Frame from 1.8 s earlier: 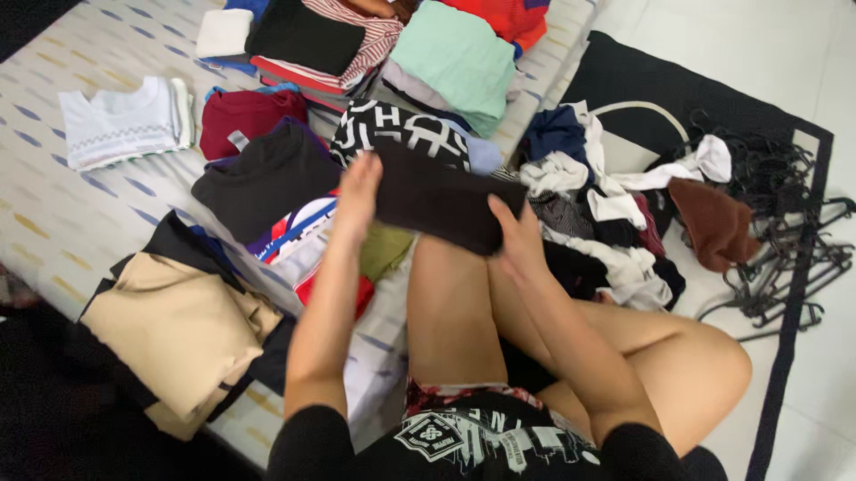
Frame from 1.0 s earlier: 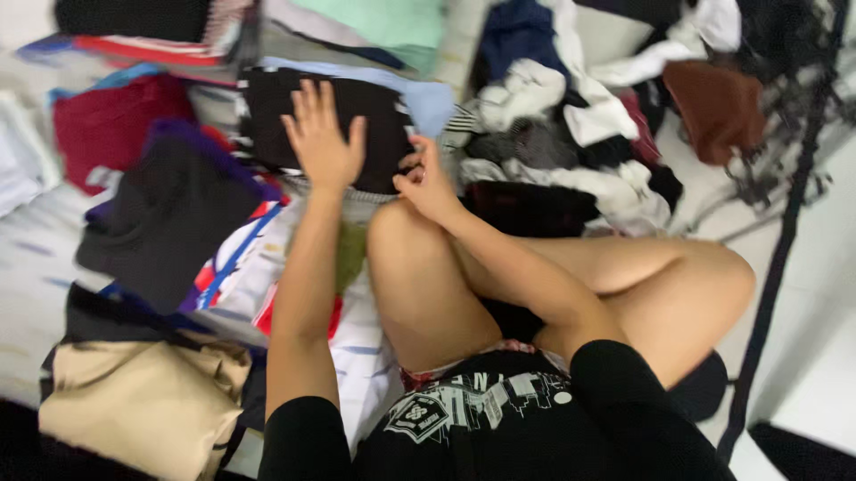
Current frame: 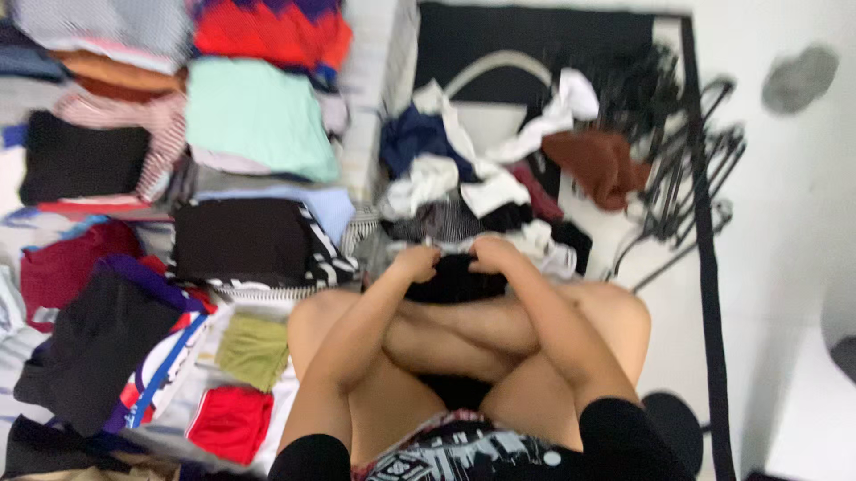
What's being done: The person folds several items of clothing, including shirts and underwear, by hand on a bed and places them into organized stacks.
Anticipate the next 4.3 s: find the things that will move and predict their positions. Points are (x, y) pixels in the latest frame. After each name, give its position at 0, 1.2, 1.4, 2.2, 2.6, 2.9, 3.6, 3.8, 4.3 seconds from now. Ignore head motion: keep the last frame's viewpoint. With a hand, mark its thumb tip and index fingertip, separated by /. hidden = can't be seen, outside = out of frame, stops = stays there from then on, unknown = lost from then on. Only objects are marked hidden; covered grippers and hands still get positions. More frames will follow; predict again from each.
black sock with red logo: (455, 274) (444, 249) (446, 259) (423, 293) (401, 259) (380, 286) (424, 310) (390, 326) (390, 326)
plain black sock: hidden hidden hidden hidden hidden (485, 276) (477, 270) (478, 272) (457, 248)
left hand: (435, 267)/(437, 257) (454, 226)/(437, 214) (449, 219)/(450, 217) (429, 231)/(436, 203) (406, 211)/(390, 174) (405, 208)/(391, 168) (421, 237)/(415, 222) (428, 240)/(424, 229) (459, 242)/(463, 231)
right hand: (472, 267)/(473, 256) (467, 211)/(472, 200) (475, 205)/(485, 197) (444, 251)/(438, 240) (480, 229)/(479, 218) (485, 219)/(486, 208) (453, 304)/(449, 277) (458, 299)/(452, 277) (475, 201)/(469, 195)

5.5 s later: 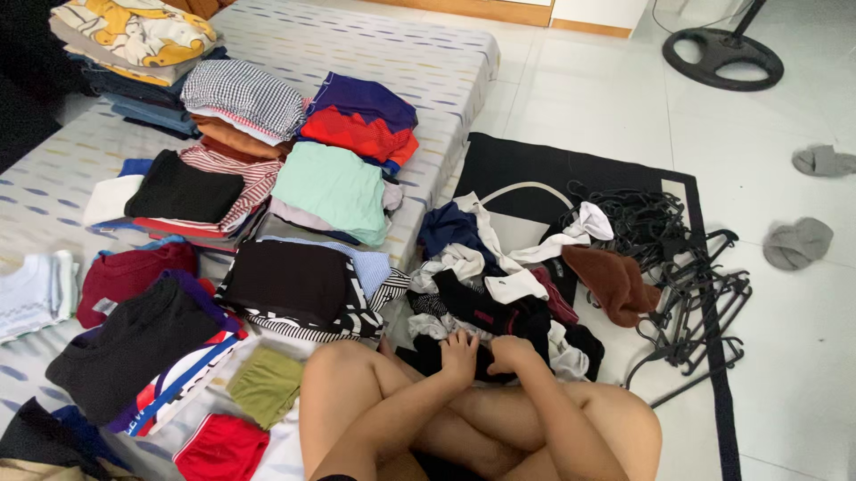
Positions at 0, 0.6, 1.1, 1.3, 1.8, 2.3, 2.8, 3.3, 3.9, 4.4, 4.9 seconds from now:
black sock with red logo: (479, 307) (479, 307) (479, 307) (479, 307) (479, 307) (462, 299) (462, 304) (486, 324) (488, 325) (476, 322) (461, 316)
black sock with red logo: (481, 361) (480, 344) (481, 303) (482, 322) (503, 308) (502, 314) (503, 314) (498, 314) (500, 314) (482, 316) (472, 315)
left hand: (469, 357)/(473, 330) (481, 345)/(476, 328) (449, 276)/(444, 272) (468, 290)/(461, 280) (485, 304)/(482, 303) (478, 296)/(462, 295) (463, 302)/(449, 302) (472, 310)/(479, 279) (476, 308)/(486, 284) (474, 298)/(470, 281) (471, 287)/(462, 273)
right hand: (493, 374)/(500, 358) (493, 341)/(492, 329) (520, 314)/(520, 305) (478, 336)/(481, 313) (505, 291)/(503, 286) (498, 295)/(504, 287) (502, 296)/(503, 291) (501, 298)/(503, 281) (504, 292)/(505, 278) (478, 313)/(479, 299) (466, 322)/(482, 294)

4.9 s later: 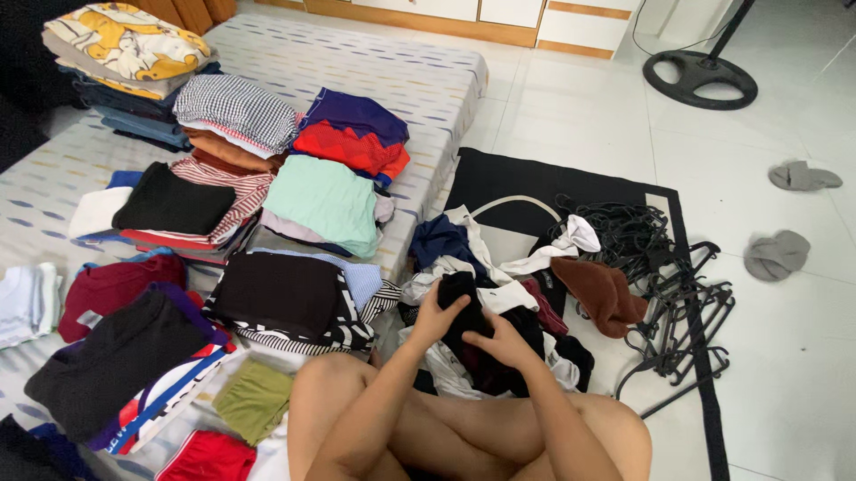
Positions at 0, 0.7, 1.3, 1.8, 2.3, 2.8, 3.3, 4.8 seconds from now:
black sock with red logo: (467, 323) (471, 316) (470, 321) (497, 315) (507, 340) (508, 305) (511, 300) (500, 306)
black sock with red logo: (469, 326) (474, 319) (473, 323) (500, 317) (509, 343) (511, 306) (514, 302) (503, 307)
left hand: (468, 298)/(459, 284) (454, 301)/(439, 253) (443, 295)/(450, 278) (468, 323)/(479, 292) (471, 326)/(483, 305) (491, 341)/(501, 319) (489, 340)/(502, 326) (497, 328)/(478, 308)
right hand: (462, 333)/(479, 305) (476, 335)/(481, 318) (493, 350)/(478, 320) (506, 328)/(504, 310) (501, 330)/(494, 320) (517, 307)/(522, 297) (523, 299)/(515, 296) (516, 307)/(516, 301)

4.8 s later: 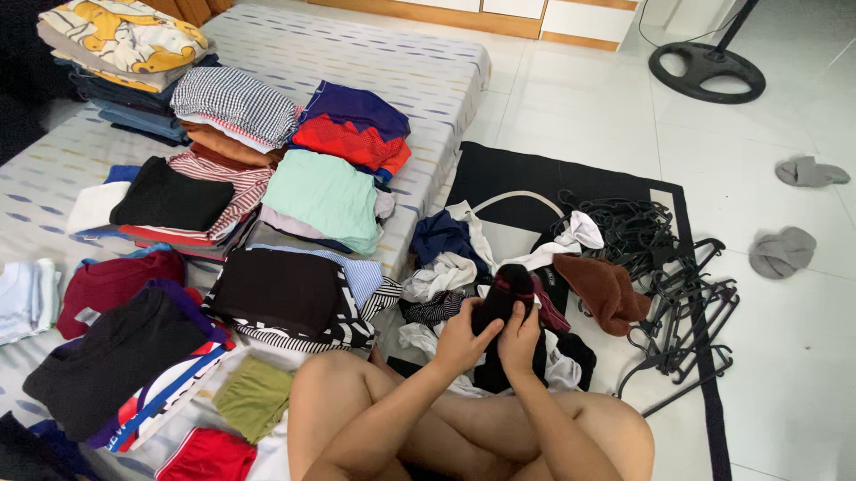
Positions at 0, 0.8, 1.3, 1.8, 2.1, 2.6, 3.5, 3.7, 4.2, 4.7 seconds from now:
black sock with red logo: (503, 302) (509, 309) (513, 326) (381, 411) outside outside outside outside hidden hidden
black sock with red logo: (506, 303) (511, 310) (516, 327) (384, 411) outside outside outside outside hidden hidden
dark striped underwear: (432, 309) (432, 309) (432, 309) (432, 309) (432, 309) (432, 309) (432, 309) (432, 309) (484, 313) (484, 336)
left hand: (499, 324)/(481, 303) (507, 336)/(487, 314) (497, 340)/(498, 322) (381, 408)/(365, 380) outside outside (273, 471)/(273, 441) (432, 367)/(434, 357) (482, 325)/(479, 316) (489, 340)/(492, 322)
right hand: (519, 302)/(519, 296) (530, 294)/(528, 287) (544, 292)/(531, 297) (543, 303)/(534, 304) (523, 312)/(518, 315) (509, 317)/(504, 319) (527, 324)/(527, 326) (507, 350)/(511, 349) (497, 337)/(501, 319) (488, 332)/(479, 322)

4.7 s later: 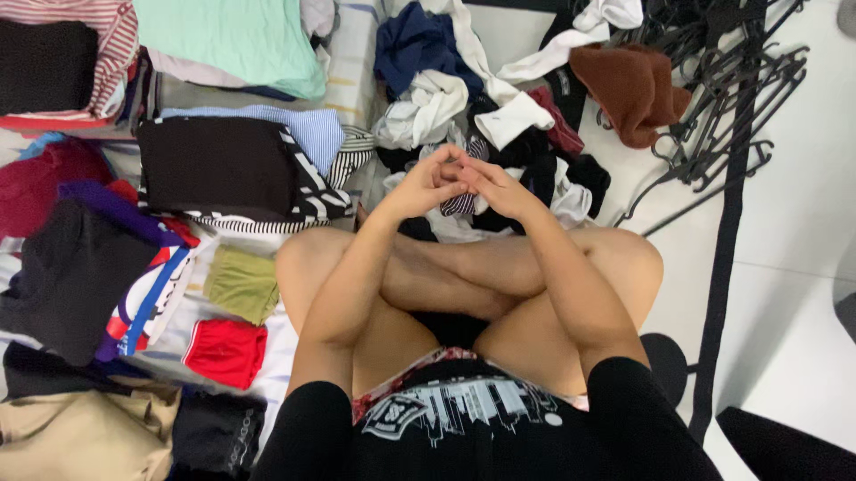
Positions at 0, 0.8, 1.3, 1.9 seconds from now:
dark striped underwear: (459, 187) (432, 261) (417, 304) (421, 289)
left hand: (465, 187)/(467, 166) (294, 231)/(265, 237) (265, 328)/(239, 313) (269, 299)/(253, 286)
right hand: (464, 174)/(452, 162) (595, 212)/(596, 208) (575, 286)/(570, 281) (584, 228)/(598, 227)

